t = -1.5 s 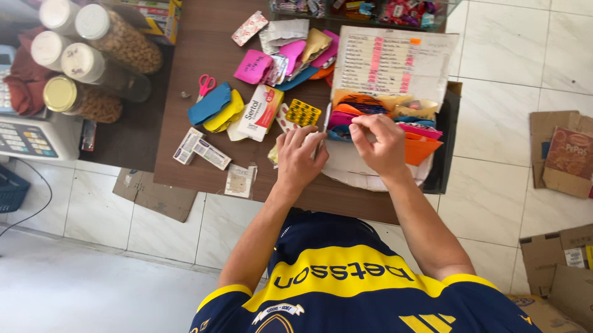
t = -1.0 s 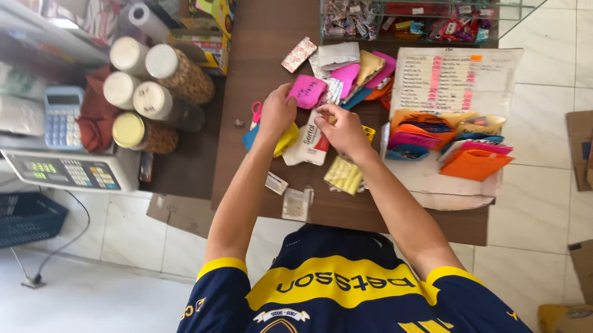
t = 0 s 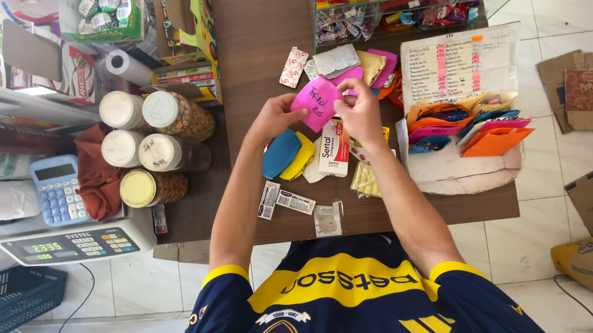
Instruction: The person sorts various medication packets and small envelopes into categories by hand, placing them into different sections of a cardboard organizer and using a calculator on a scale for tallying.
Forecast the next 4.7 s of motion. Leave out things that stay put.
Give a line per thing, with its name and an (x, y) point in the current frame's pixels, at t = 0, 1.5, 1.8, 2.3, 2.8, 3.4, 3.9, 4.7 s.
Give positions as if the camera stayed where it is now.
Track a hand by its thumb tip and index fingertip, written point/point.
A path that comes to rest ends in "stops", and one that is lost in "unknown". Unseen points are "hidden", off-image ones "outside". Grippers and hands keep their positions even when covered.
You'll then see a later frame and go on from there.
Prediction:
pink paper envelope labeled Tafirol Plus: (316, 102) (364, 125) (471, 126) (475, 128) (453, 135) (459, 135) (462, 136) (466, 137)
left hand: (310, 113)/(309, 99) (361, 147)/(358, 133) (418, 167)/(411, 153) (435, 157)/(433, 155) (432, 160)/(429, 155) (432, 157)/(431, 146) (432, 160)/(432, 146) (440, 159)/(438, 147)
right hand: (339, 105)/(338, 89) (378, 114)/(380, 105) (495, 124)/(500, 117) (491, 124)/(498, 123) (468, 126)/(476, 123) (473, 124)/(480, 121) (472, 130)/(476, 119) (471, 133)/(476, 124)

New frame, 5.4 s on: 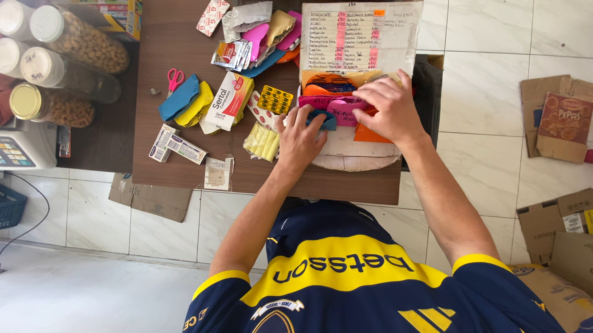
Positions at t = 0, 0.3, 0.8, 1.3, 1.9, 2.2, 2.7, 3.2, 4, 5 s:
pink paper envelope labeled Paracetamol: (255, 38) (255, 38) (255, 38) (255, 38) (250, 40) (252, 45) (244, 80) (241, 87) (317, 100) (317, 106)
left hand: (324, 131)/(323, 119) (320, 135)/(314, 123) (251, 117)/(246, 110) (232, 84)/(231, 78) (231, 71)/(228, 62) (221, 52)/(221, 46) (238, 88)/(248, 73) (233, 87)/(242, 91) (279, 135)/(279, 121) (311, 130)/(310, 125)
right hand: (350, 108)/(355, 94) (345, 108)/(352, 93) (266, 94)/(267, 84) (246, 56)/(260, 59) (258, 49)/(261, 54) (267, 49)/(270, 55) (252, 69)/(253, 58) (253, 80)/(252, 75) (334, 98)/(344, 94) (328, 108)/(326, 97)

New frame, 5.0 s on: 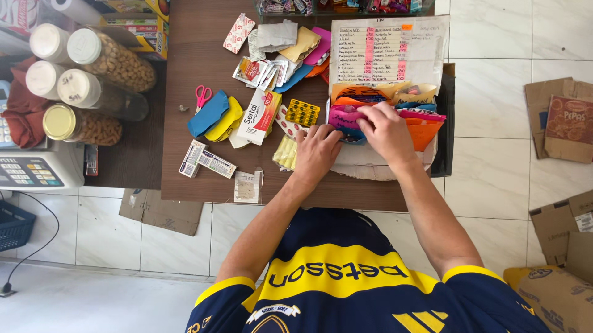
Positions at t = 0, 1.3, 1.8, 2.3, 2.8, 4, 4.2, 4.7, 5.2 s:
white paper envelope labeled Ketorolac: (277, 34) (277, 34) (272, 40) (261, 64) (265, 69) (360, 121) (364, 120) (363, 120) (352, 125)
left hand: (340, 142)/(340, 137) (262, 95)/(255, 84) (255, 81)/(251, 69) (258, 65)/(259, 56) (258, 69)/(259, 62) (342, 148)/(341, 145) (344, 150)/(342, 147) (349, 151)/(344, 149) (349, 148)/(346, 145)
right hand: (358, 120)/(356, 109) (282, 72)/(280, 63) (281, 46)/(276, 41) (261, 22)/(260, 32) (273, 53)/(274, 61) (367, 126)/(378, 108) (374, 123)/(381, 105) (377, 124)/(376, 111) (363, 127)/(369, 113)

